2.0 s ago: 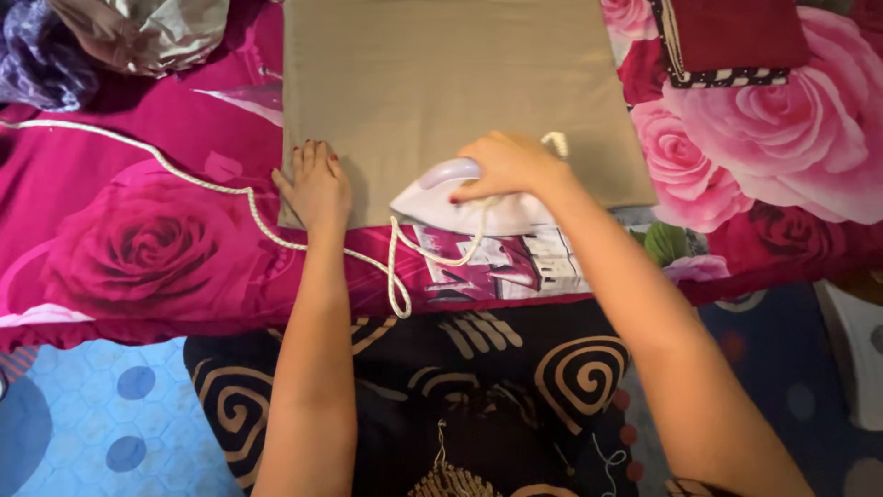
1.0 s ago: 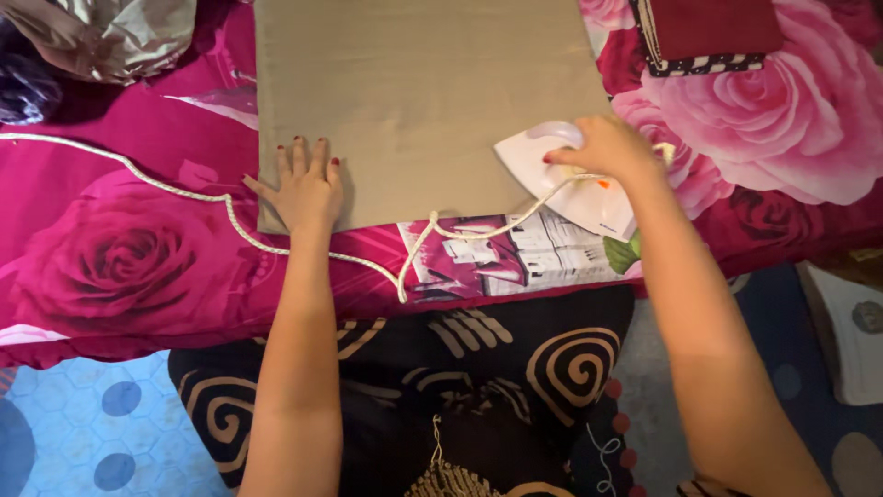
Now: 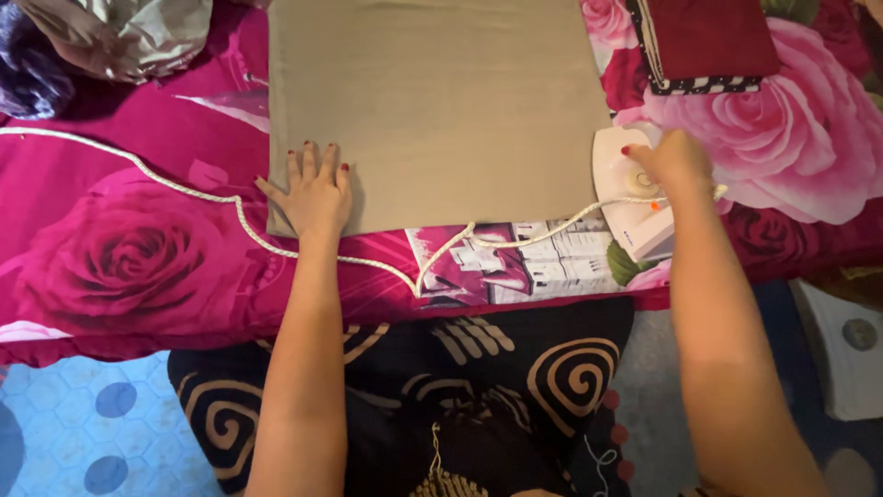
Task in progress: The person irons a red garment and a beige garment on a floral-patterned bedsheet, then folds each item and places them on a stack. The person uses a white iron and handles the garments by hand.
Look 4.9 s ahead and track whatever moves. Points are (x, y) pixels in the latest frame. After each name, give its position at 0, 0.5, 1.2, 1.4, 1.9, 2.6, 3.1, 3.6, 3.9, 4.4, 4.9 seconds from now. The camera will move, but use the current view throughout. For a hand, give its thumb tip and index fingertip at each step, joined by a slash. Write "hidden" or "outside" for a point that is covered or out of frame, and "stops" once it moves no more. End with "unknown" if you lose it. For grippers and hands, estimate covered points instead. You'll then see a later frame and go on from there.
white corded iron: (639, 186) (654, 189) (498, 153) (453, 156) (451, 125) (498, 115) (525, 105) (566, 99) (596, 128) (597, 105) (610, 111)
left hand: (340, 167)/(329, 145) (341, 170)/(329, 147) (356, 147)/(333, 118) (353, 148)/(330, 119) stops
right hand: (623, 152)/(657, 158) (645, 154)/(681, 161) (480, 126)/(512, 112) (428, 130)/(456, 115) (426, 94)/(458, 83) (475, 80)/(505, 75) (509, 70)/(539, 67) (552, 64)/(584, 61) (581, 93)/(616, 89) (588, 71)/(622, 70) (602, 73)/(636, 74)

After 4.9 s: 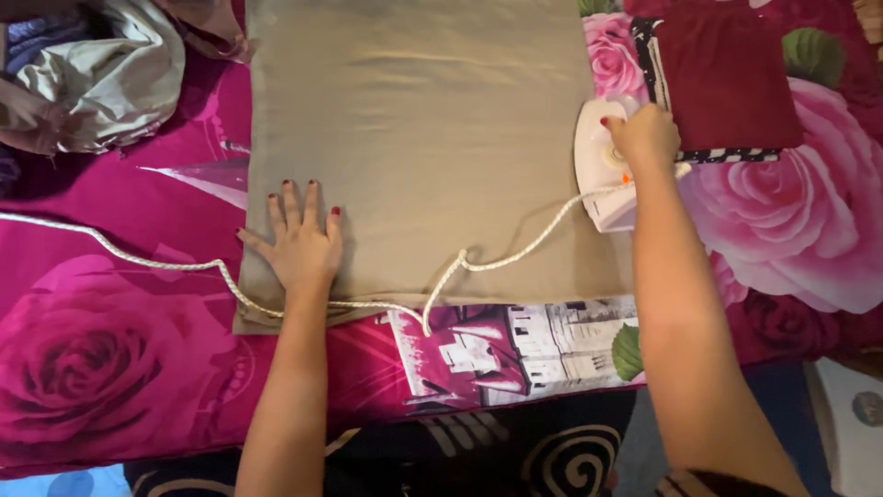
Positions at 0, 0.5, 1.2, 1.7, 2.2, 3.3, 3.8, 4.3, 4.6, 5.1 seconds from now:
white corded iron: (614, 162) (601, 208) (552, 210) (494, 195) (469, 136) (462, 63) (496, 72) (527, 117) (519, 80) (555, 85)
left hand: (332, 211)/(309, 182) (331, 212)/(306, 181) (355, 250)/(326, 210) (348, 208)/(330, 189) (341, 162)/(324, 131) (335, 163)/(310, 128) (332, 163)/(308, 128) (333, 140)/(312, 121) (348, 111)/(333, 78) (351, 108)/(334, 75)
right hand: (605, 122)/(642, 123) (582, 176)/(617, 168) (527, 190)/(558, 173) (472, 178)/(504, 157) (445, 106)/(479, 99) (440, 33)/(473, 24) (478, 36)/(514, 33) (504, 81)/(540, 78) (503, 43)/(539, 42) (539, 45)/(576, 43)

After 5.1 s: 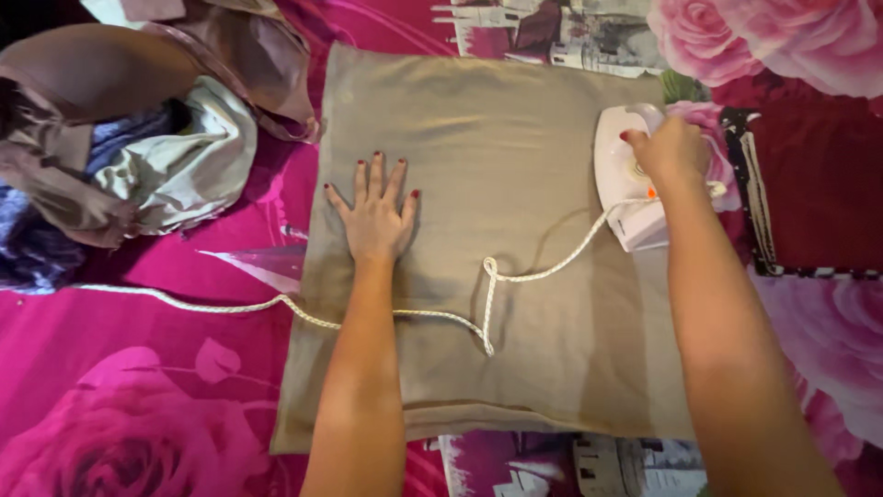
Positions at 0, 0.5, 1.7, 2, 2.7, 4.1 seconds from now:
white corded iron: (636, 173) (639, 131) (673, 184) (663, 138) (636, 133) (529, 134)
left hand: (412, 194)/(398, 160) (412, 193)/(400, 159) (415, 198)/(404, 165) (415, 201)/(403, 168) (416, 201)/(404, 169) (393, 207)/(376, 173)
right hand: (621, 131)/(664, 131) (635, 92)/(675, 91) (665, 143)/(707, 135) (655, 100)/(691, 105) (627, 94)/(664, 96) (506, 110)/(539, 97)

